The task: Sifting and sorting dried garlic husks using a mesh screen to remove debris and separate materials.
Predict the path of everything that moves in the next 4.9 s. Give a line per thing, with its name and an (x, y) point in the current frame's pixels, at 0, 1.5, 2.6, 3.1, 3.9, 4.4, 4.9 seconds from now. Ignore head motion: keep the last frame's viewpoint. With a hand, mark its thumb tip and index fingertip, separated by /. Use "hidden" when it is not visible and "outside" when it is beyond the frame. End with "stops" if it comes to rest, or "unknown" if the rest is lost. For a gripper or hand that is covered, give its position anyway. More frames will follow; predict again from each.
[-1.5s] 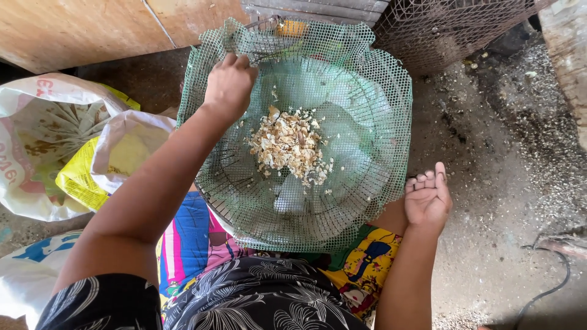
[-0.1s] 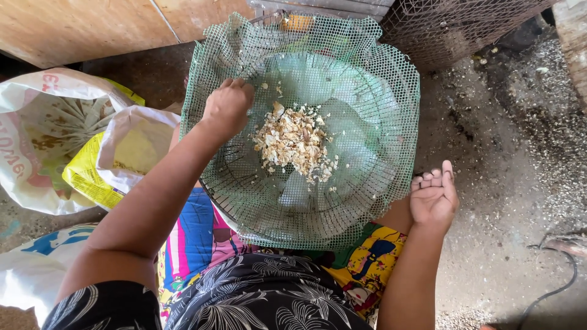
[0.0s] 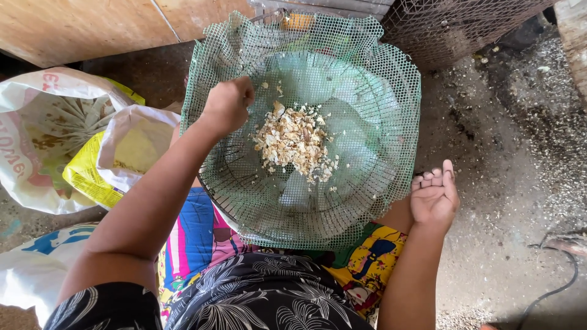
small yellow sack with white lining: (124, 156) (124, 156) (124, 156) (124, 156) (133, 168) (136, 189) (122, 183)
left hand: (247, 104)/(248, 103) (249, 95)/(255, 101) (236, 71)/(227, 83) (147, 99)/(128, 67) (123, 183)/(117, 181) (92, 222)/(73, 235) (121, 209)/(68, 205)
right hand: (449, 174)/(449, 162) (448, 174)/(449, 162) (448, 175)/(448, 163) (448, 174)/(450, 163) (435, 173)/(453, 161) (435, 169)/(441, 158) (447, 177)/(450, 165)

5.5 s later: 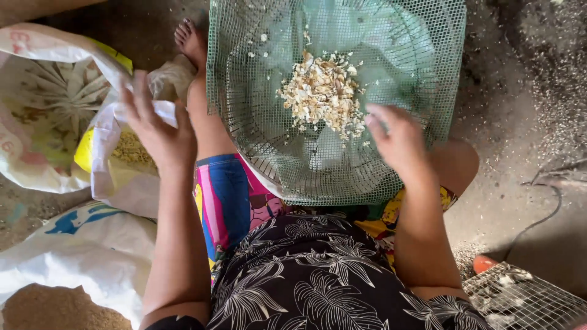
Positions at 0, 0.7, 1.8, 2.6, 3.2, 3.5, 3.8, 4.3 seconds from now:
green mesh sieve with wire frame: (332, 90) (332, 90) (334, 89) (178, 29) (175, 72) stops
left hand: (182, 100)/(139, 70) (248, 140)/(235, 109) (248, 94)/(244, 84) (76, 110)/(20, 89) (107, 142)/(89, 139) (104, 141)/(82, 151) (101, 141)/(78, 151) (101, 142)/(76, 154)
right hand: (368, 121)/(364, 108) (341, 120)/(339, 97) (447, 112)/(456, 102) (328, 127)/(326, 126) (332, 114)/(311, 87) (326, 100)/(316, 81) (324, 76)/(320, 83) (340, 72)/(345, 72)

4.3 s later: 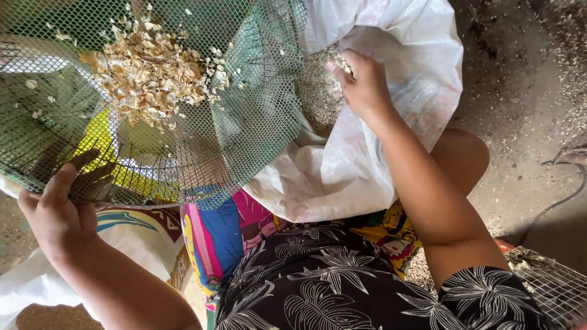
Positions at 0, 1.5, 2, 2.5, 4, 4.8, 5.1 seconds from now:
green mesh sieve with wire frame: (145, 81) (143, 77) (145, 76) (146, 77) (142, 70) (134, 68) (146, 68)
left hand: (67, 169)/(44, 183) (63, 167)/(40, 187) (69, 167)/(44, 183) (72, 167)/(58, 170) (61, 164)/(37, 171) (292, 126)/(279, 95) (297, 128)/(289, 89)
right hand: (328, 66)/(334, 65) (346, 83)/(336, 63) (358, 63)/(357, 49) (353, 62)/(350, 46) (277, 76)/(281, 68) (285, 77)/(300, 52) (311, 69)/(298, 71)

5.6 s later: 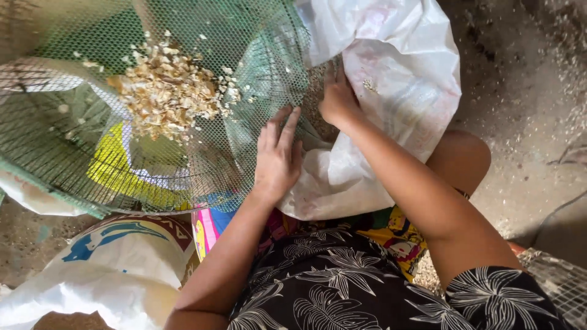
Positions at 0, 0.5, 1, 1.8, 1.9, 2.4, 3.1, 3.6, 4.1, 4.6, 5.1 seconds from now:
green mesh sieve with wire frame: (156, 96) (151, 101) (160, 107) (172, 109) (171, 108) (171, 107) (171, 109) (169, 106) (170, 104) (169, 109) (171, 110)
right hand: (329, 102)/(331, 63) (314, 87)/(319, 78) (310, 104)/(307, 92) (375, 69)/(365, 64) (383, 59)/(365, 70) (381, 67)/(367, 70) (365, 80)/(361, 67) (340, 128)/(334, 109) (308, 109)/(316, 83) (325, 105)/(324, 90) (332, 82)/(339, 84)

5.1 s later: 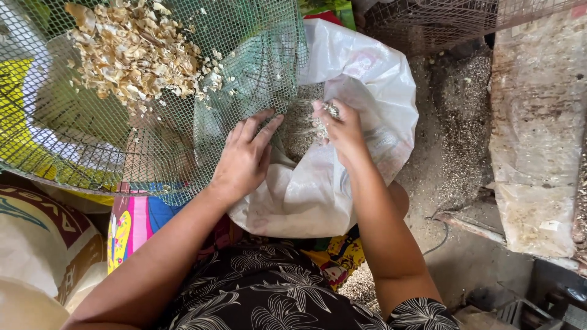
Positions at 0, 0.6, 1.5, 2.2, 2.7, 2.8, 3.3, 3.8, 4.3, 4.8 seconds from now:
green mesh sieve with wire frame: (138, 69) (140, 70) (131, 63) (120, 55) (130, 61) stops
right hand: (316, 104)/(318, 107) (353, 109)/(348, 107) (287, 109)/(286, 89) (282, 118)/(284, 103) (297, 150)/(290, 132) (295, 149)/(287, 129) (303, 123)/(312, 109) (328, 111)/(323, 106) (343, 100)/(321, 111) (344, 109)/(345, 102)

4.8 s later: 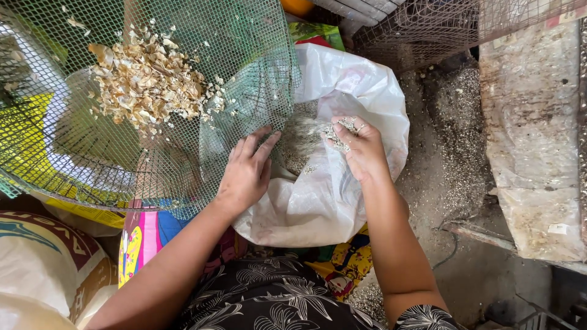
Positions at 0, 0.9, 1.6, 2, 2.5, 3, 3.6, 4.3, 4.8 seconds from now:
right hand: (337, 124)/(337, 117) (293, 159)/(284, 151) (329, 121)/(328, 122) (330, 118)/(324, 117) (327, 114)/(326, 122) (317, 141)/(322, 126) (313, 116)/(312, 116) (299, 149)/(296, 136) (331, 109)/(323, 105)

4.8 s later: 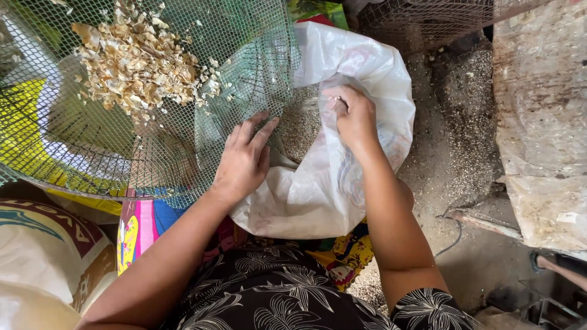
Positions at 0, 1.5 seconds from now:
right hand: (331, 91)/(323, 86) (290, 133)/(290, 118)

